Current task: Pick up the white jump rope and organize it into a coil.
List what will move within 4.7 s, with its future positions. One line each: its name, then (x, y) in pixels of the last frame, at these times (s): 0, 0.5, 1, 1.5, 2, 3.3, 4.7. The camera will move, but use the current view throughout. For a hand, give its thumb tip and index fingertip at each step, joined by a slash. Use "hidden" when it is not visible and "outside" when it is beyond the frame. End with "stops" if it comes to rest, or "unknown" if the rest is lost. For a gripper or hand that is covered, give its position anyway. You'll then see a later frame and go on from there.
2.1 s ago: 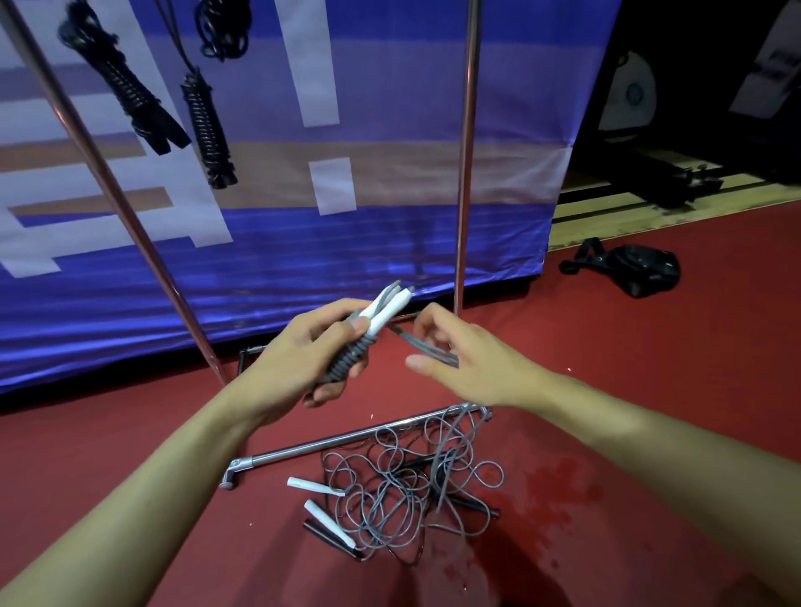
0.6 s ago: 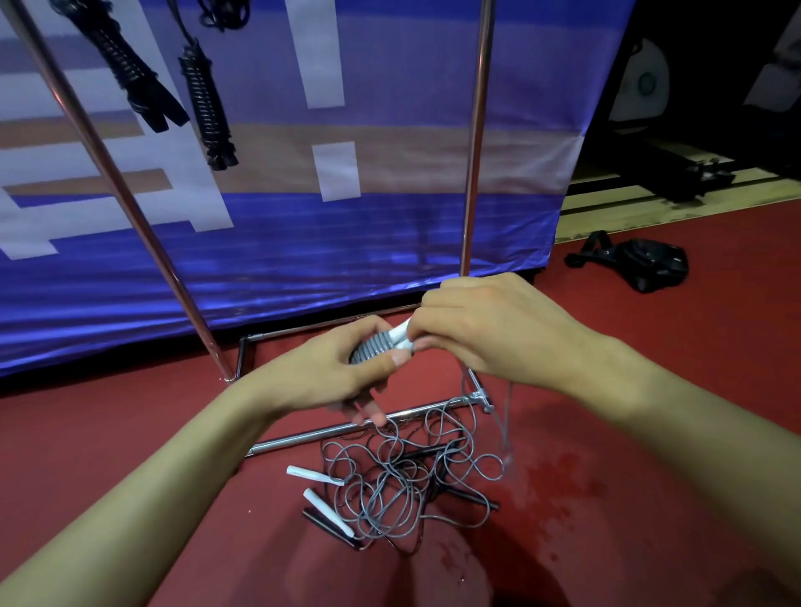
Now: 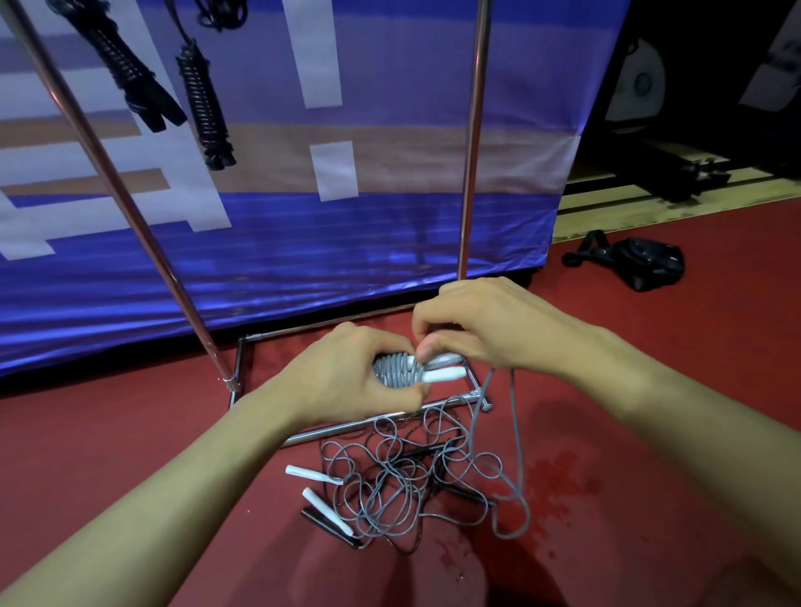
white jump rope with grey cord: (405, 369) (407, 382) (402, 383) (353, 308) (346, 307) (414, 383) (384, 350)
left hand: (427, 389)/(404, 381) (412, 413)/(403, 380) (400, 413)/(400, 387) (365, 314)/(369, 304) (359, 307)/(351, 304) (448, 405)/(405, 389) (412, 368)/(387, 337)
right hand: (413, 352)/(425, 341) (433, 327)/(445, 346) (411, 344)/(430, 372) (421, 325)/(414, 322) (403, 345)/(400, 357) (427, 337)/(434, 337) (407, 333)/(410, 327)

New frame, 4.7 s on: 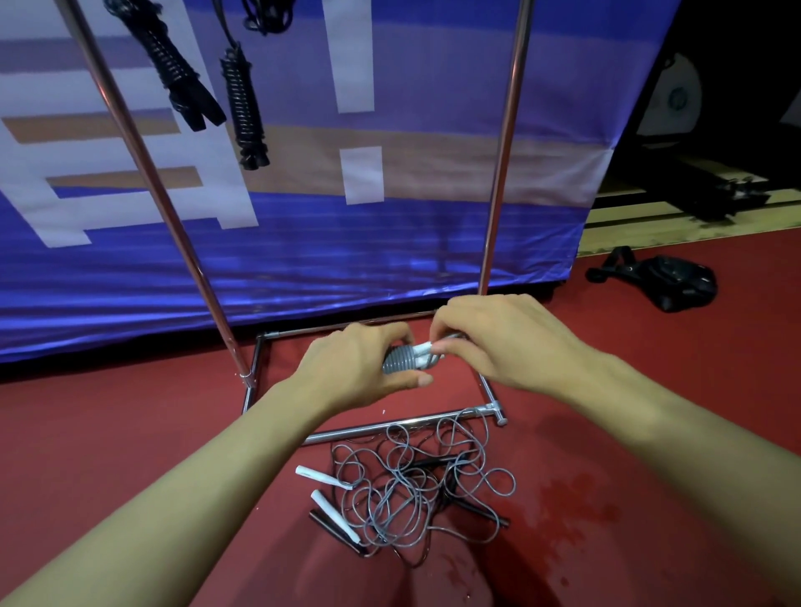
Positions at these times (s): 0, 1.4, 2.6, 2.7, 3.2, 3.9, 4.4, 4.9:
white jump rope with grey cord: (407, 358) (374, 334) (410, 407) (416, 410) (414, 358) (397, 356) (400, 361) (423, 394)
left hand: (434, 378)/(409, 344) (388, 337)/(386, 341) (443, 421)/(448, 402) (451, 424)/(454, 417) (435, 365)/(449, 349) (416, 352)/(407, 356) (420, 359)/(407, 356) (443, 397)/(433, 392)
right hand: (432, 343)/(435, 337) (428, 364)/(424, 355) (470, 363)/(459, 361) (467, 368)/(466, 370) (462, 369)/(457, 392) (454, 387)/(446, 357) (469, 356)/(453, 380) (460, 324)/(468, 333)

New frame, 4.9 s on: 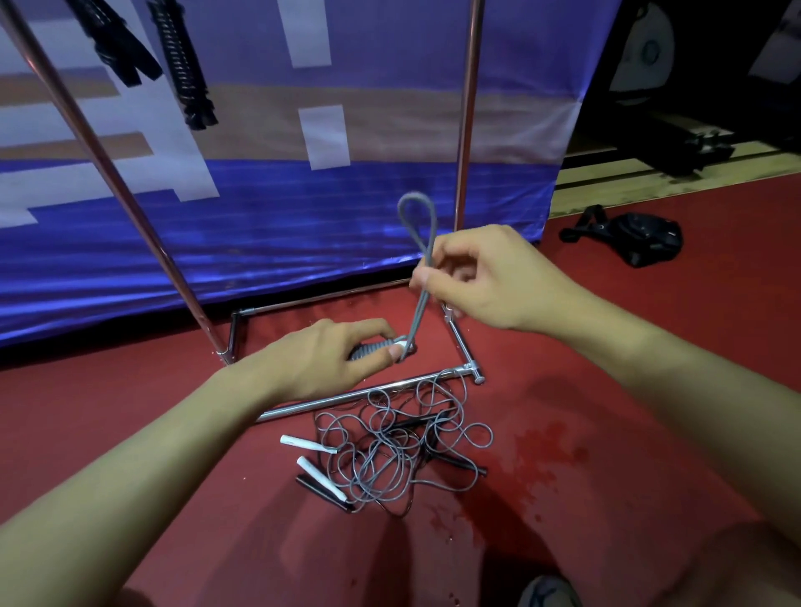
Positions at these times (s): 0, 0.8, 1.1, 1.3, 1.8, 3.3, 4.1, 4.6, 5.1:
white jump rope with grey cord: (386, 347) (409, 359) (395, 331) (383, 311) (355, 310) (396, 286) (397, 271) (387, 287) (373, 293)
left hand: (405, 348)/(399, 347) (448, 365)/(435, 368) (413, 331)/(400, 358) (391, 305)/(392, 293) (360, 270)/(391, 265) (390, 272)/(399, 290) (397, 269)/(391, 283) (376, 262)/(385, 297) (372, 258)/(382, 292)
right hand: (417, 275)/(426, 284) (425, 281)/(428, 280) (431, 301)/(423, 299) (424, 298)/(426, 305) (394, 312)/(385, 321) (418, 281)/(421, 313) (412, 269)/(425, 306) (406, 279)/(413, 295) (398, 276)/(405, 259)

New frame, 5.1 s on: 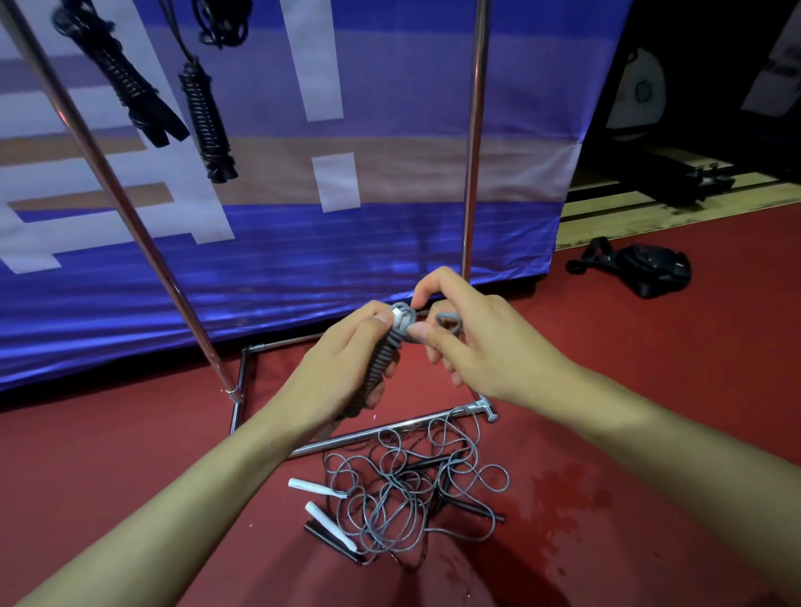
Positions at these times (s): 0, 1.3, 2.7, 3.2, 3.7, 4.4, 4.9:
white jump rope with grey cord: (388, 344) (362, 372) (361, 363) (374, 335) (367, 333) (381, 295) (320, 141)
left hand: (388, 310)/(397, 342) (390, 301)/(390, 352) (379, 301)/(390, 360) (378, 302)/(372, 345) (386, 321)/(380, 347) (379, 281)/(374, 320) (350, 140)/(338, 167)
right hand: (413, 327)/(420, 310) (419, 301)/(395, 285) (386, 342)/(412, 327) (396, 340)/(402, 331) (392, 327)/(393, 343) (446, 220)/(438, 224) (368, 17)/(378, 37)

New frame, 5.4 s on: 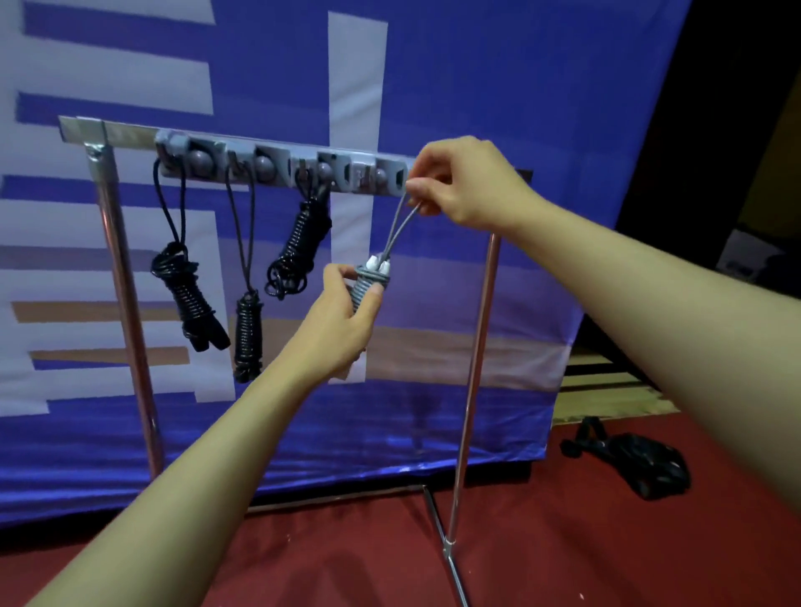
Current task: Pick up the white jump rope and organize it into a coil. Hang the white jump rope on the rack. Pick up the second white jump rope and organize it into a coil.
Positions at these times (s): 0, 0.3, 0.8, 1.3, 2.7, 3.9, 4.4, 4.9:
white jump rope with grey cord: (369, 283) (343, 264) (349, 268) (359, 278) stops
left hand: (381, 282)/(361, 281) (355, 246)/(330, 241) (362, 254)/(327, 249) (375, 334)/(345, 311) outside (331, 605)/(325, 499) outside outside/(343, 606)
right hand: (411, 183)/(416, 188) (364, 144)/(369, 151) (367, 153)/(364, 169) (386, 288)/(377, 244) outside outside outside outside

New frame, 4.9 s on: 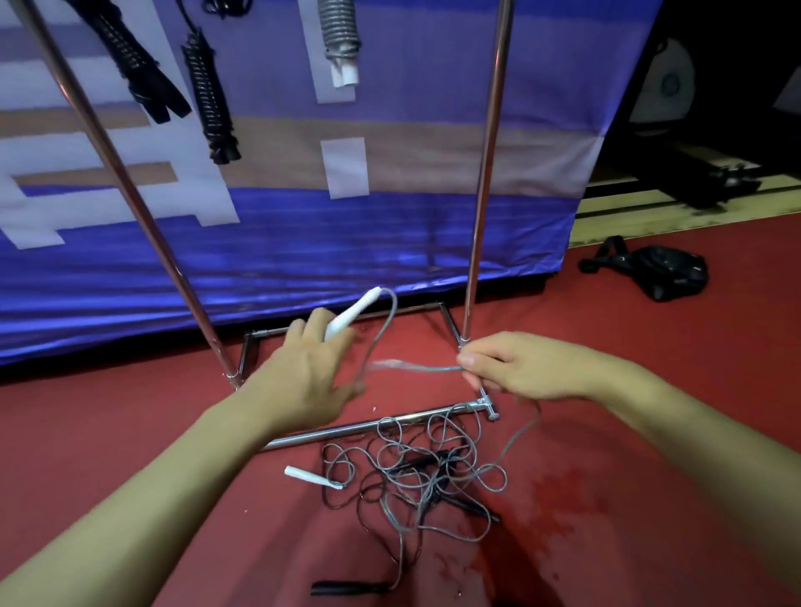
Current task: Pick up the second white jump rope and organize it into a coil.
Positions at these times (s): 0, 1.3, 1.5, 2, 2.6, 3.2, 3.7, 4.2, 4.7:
white jump rope with grey cord: (423, 413) (425, 435) (413, 411) (418, 410) (422, 429) (419, 430) (412, 422) stops
left hand: (362, 388)/(357, 349) (433, 393)/(433, 388) (326, 370)/(321, 371) (362, 359)/(354, 371) (391, 395)/(380, 346) (418, 395)/(414, 366) (375, 385)/(373, 358) (334, 364)/(319, 364) (345, 355)/(340, 364)
right hand: (457, 356)/(481, 384) (416, 359)/(439, 389) (473, 395)/(517, 416) (456, 372)/(504, 382) (450, 374)/(477, 400) (450, 372)/(477, 398) (464, 368)/(493, 397) (483, 382)/(517, 405) (471, 373)/(510, 401)

